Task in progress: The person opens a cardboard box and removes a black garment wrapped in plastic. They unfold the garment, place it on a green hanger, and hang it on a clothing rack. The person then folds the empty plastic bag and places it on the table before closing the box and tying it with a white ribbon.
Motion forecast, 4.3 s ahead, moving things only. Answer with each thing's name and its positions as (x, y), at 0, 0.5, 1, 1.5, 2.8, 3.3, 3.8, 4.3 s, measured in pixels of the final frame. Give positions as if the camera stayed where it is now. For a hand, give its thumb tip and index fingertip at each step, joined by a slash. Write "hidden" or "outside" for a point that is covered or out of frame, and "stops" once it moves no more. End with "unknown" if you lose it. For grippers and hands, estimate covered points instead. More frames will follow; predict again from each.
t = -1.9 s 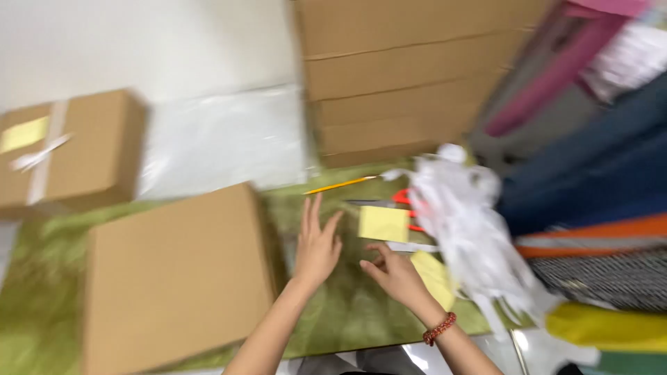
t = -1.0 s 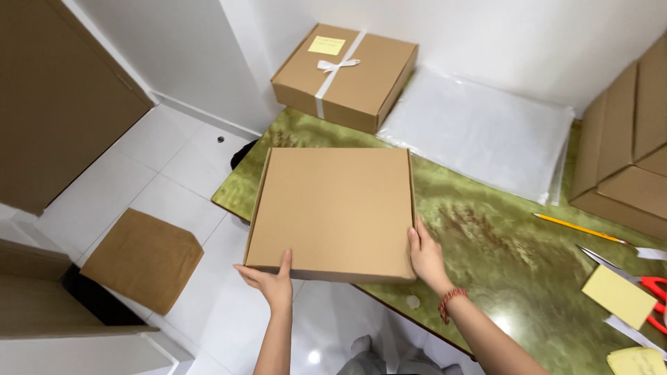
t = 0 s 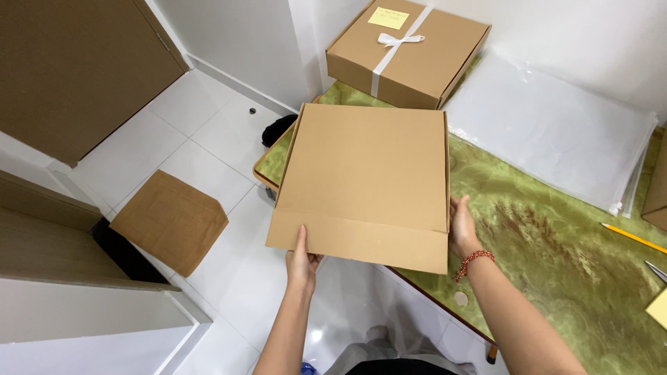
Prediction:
plain cardboard mailer box: (365, 182) (367, 166) (366, 128) (361, 97) (367, 110) stops
clear plastic zip bag: hidden hidden (361, 167) (361, 167) (372, 148) (369, 135) (382, 178) (369, 191)
black drawstring shorts: hidden hidden (360, 152) (360, 152) (370, 131) (369, 121) (366, 146) (357, 167)
left hand: (303, 222)/(307, 233) (292, 151)/(282, 154) (289, 22)/(289, 56) (304, 7)/(325, 12) (318, 173)/(321, 141) (301, 98)/(295, 80) (278, 145)/(291, 127) (266, 186)/(295, 181)
right hand: (470, 195)/(447, 196) (445, 185)/(451, 181) (429, 185)/(436, 163) (437, 181)/(446, 163) (421, 149)/(443, 119) (454, 113)/(453, 99) (502, 151)/(480, 138) (511, 195)/(496, 184)

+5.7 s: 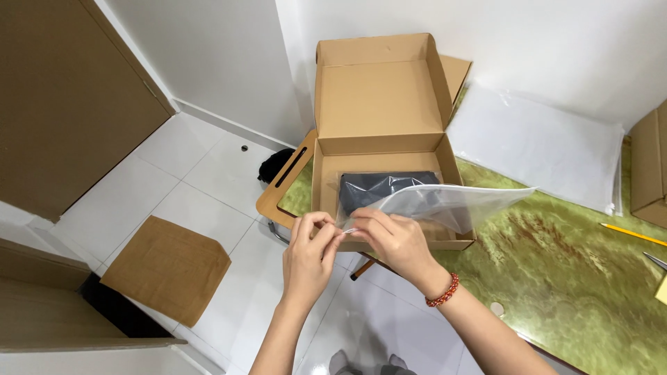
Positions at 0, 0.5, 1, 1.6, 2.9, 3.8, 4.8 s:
clear plastic zip bag: (417, 203) (401, 220) (408, 220) (410, 228) (403, 247) (404, 255) (433, 178)
black drawstring shorts: (389, 192) (389, 192) (389, 192) (389, 192) (389, 192) (383, 193) (370, 159)
left hand: (341, 236)/(340, 241) (303, 239)/(303, 245) (378, 259)/(394, 248) (389, 267)/(402, 262) (345, 255)/(376, 210) (297, 215)/(313, 211) (322, 167)/(324, 168)
right hand: (353, 228)/(355, 226) (508, 213)/(510, 211) (529, 227)/(527, 223) (527, 228)/(525, 224) (369, 237)/(374, 223) (381, 205)/(363, 175) (383, 135)/(379, 146)

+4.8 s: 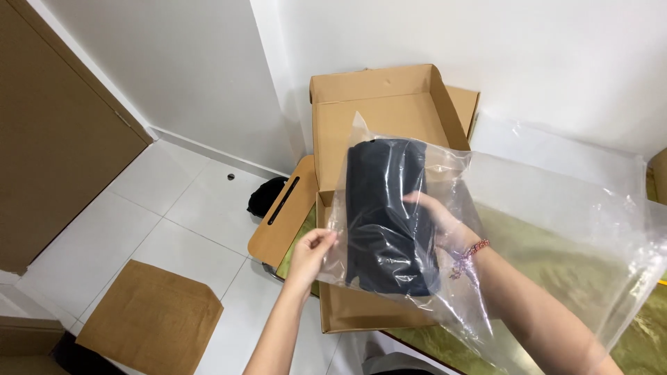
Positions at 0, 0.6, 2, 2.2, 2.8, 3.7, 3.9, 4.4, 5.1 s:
clear plastic zip bag: (469, 245) (368, 237) (407, 289) (370, 207) (370, 207) hidden hidden hidden hidden
black drawstring shorts: (389, 217) (436, 262) outside outside outside outside outside hidden outside
left hand: (336, 236)/(338, 234) (259, 215)/(260, 218) (447, 317)/(450, 303) outside outside outside outside outside outside
right hand: (403, 191)/(397, 200) (443, 230)/(439, 232) outside outside outside unknown

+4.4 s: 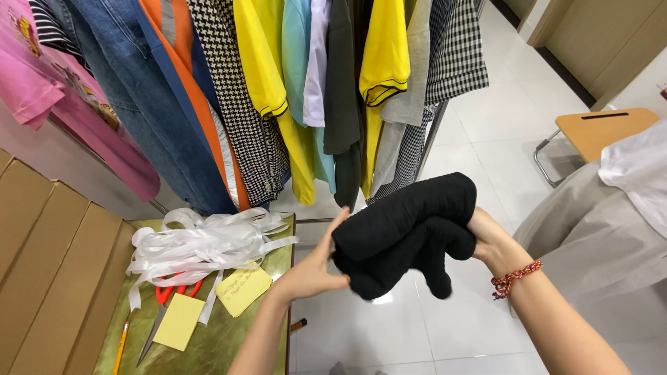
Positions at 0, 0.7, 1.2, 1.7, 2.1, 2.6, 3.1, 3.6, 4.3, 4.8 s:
black drawstring shorts: (404, 231) (384, 237) (394, 235) (393, 235) (378, 256) (386, 253) (408, 236) (394, 196) (369, 140) (356, 89)
left hand: (348, 286)/(347, 208) (337, 212)/(347, 217) (365, 249)/(330, 182) (353, 194)/(347, 183) (352, 201)/(363, 215) (360, 203)/(349, 196) (391, 219)/(380, 217) (400, 172)/(399, 164) (313, 75)/(320, 77) (357, 49)/(359, 48)
right hand: (429, 196)/(409, 189) (429, 226)/(440, 170) (430, 188)/(419, 202) (421, 229)/(457, 166) (431, 231)/(415, 180) (413, 201)/(408, 212) (425, 182)/(411, 186) (434, 167)/(421, 160) (431, 84)/(430, 89) outside

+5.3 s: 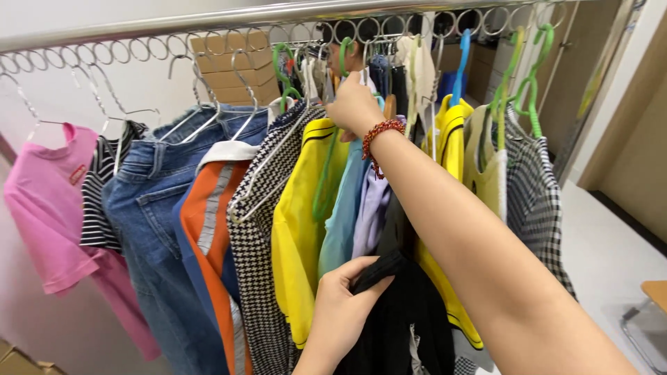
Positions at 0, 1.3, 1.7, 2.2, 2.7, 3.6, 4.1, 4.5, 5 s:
black drawstring shorts: (406, 318) outside outside outside outside outside outside outside outside
green plastic hanger: (333, 141) (540, 225) outside (662, 352) (488, 369) outside outside outside outside
left hand: (391, 280)/(394, 266) (423, 360)/(421, 344) outside outside outside outside outside outside outside
right hand: (330, 103)/(351, 80) (554, 166)/(579, 143) outside outside outside outside outside outside outside

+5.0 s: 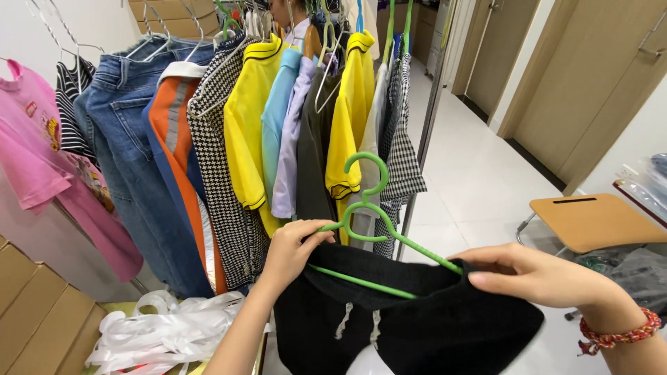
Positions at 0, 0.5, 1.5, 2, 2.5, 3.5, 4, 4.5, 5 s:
black drawstring shorts: (401, 318) (479, 299) (449, 224) (373, 150) (358, 151) hidden hidden hidden hidden
green plastic hanger: (370, 229) (412, 198) (423, 111) (376, 19) (372, 30) hidden hidden hidden hidden
left hand: (330, 231)/(336, 226) (359, 189)/(370, 179) (364, 111)/(366, 108) (343, 112)/(348, 106) (347, 121)/(352, 112) (311, 301)/(308, 293) outside unknown
right hand: (471, 279)/(441, 272) (540, 274)/(482, 252) (473, 177)/(448, 165) (368, 85)/(371, 72) (362, 84)/(371, 71) (257, 251)/(247, 250) outside outside outside

